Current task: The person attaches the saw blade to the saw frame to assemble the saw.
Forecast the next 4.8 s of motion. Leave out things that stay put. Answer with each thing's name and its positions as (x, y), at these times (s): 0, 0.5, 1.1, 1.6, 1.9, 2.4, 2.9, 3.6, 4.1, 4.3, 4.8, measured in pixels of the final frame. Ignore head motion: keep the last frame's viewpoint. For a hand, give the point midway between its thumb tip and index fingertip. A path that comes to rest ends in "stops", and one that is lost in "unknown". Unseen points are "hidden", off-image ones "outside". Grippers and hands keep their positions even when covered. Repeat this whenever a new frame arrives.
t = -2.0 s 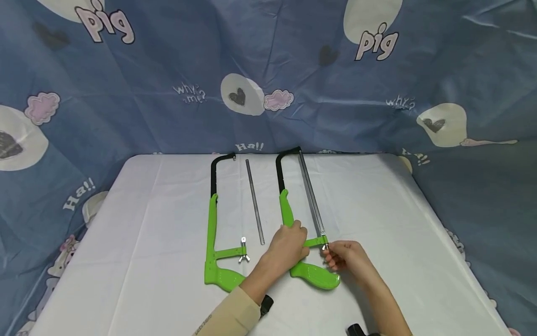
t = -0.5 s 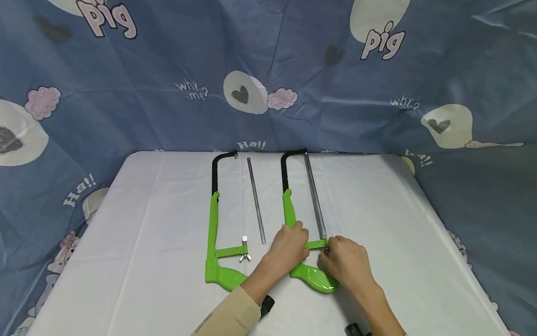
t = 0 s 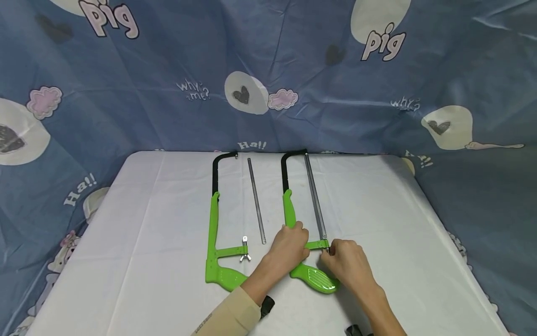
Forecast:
right hand: (325, 258) (322, 255) (322, 250) (320, 248) (320, 249) (321, 250) (322, 252) (320, 254) (319, 253) (320, 251) (319, 246)

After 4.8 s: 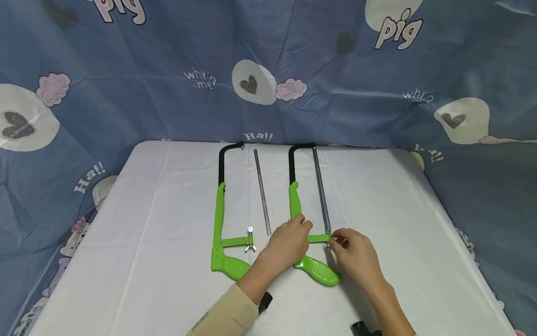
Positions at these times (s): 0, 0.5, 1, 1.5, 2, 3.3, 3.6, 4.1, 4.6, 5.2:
thin gray saw blade: (262, 191) (262, 191) (262, 191) (262, 191) (262, 191) (258, 192) (251, 191) (252, 195) (257, 188) (253, 188)
left hand: (303, 232) (289, 224) (258, 221) (231, 219) (217, 218) (212, 223) stops
right hand: (325, 239) (319, 232) (302, 227) (281, 223) (262, 222) (265, 230) (263, 230) (262, 226) (260, 220) (257, 217)

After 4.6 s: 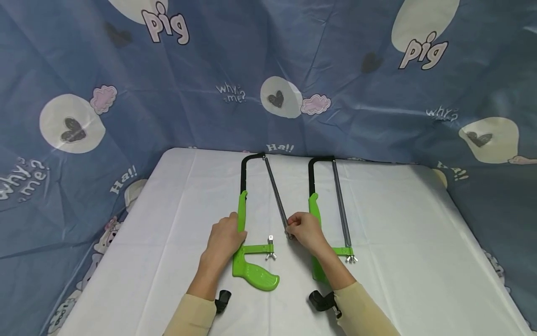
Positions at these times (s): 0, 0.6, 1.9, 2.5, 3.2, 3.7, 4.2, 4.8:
right hand: (282, 227) (278, 225) (276, 223) stops

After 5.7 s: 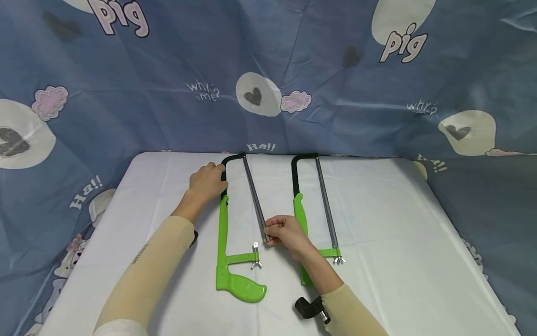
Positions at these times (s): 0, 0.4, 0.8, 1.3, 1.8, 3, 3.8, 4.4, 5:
left hand: (218, 175) (218, 179) (219, 180) (219, 182) (219, 187) stops
right hand: (259, 228) (259, 225) (258, 227) (258, 228) (255, 229) (248, 233) stops

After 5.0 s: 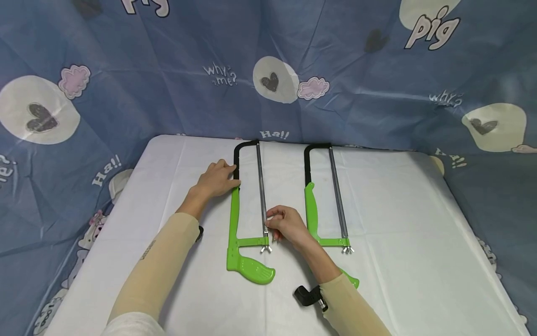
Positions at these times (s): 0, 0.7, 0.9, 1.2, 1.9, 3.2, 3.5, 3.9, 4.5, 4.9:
right hand: (260, 220) (266, 245) (267, 254) (266, 254) (261, 257) (263, 254) (262, 252) (265, 250) (266, 250) (263, 254)

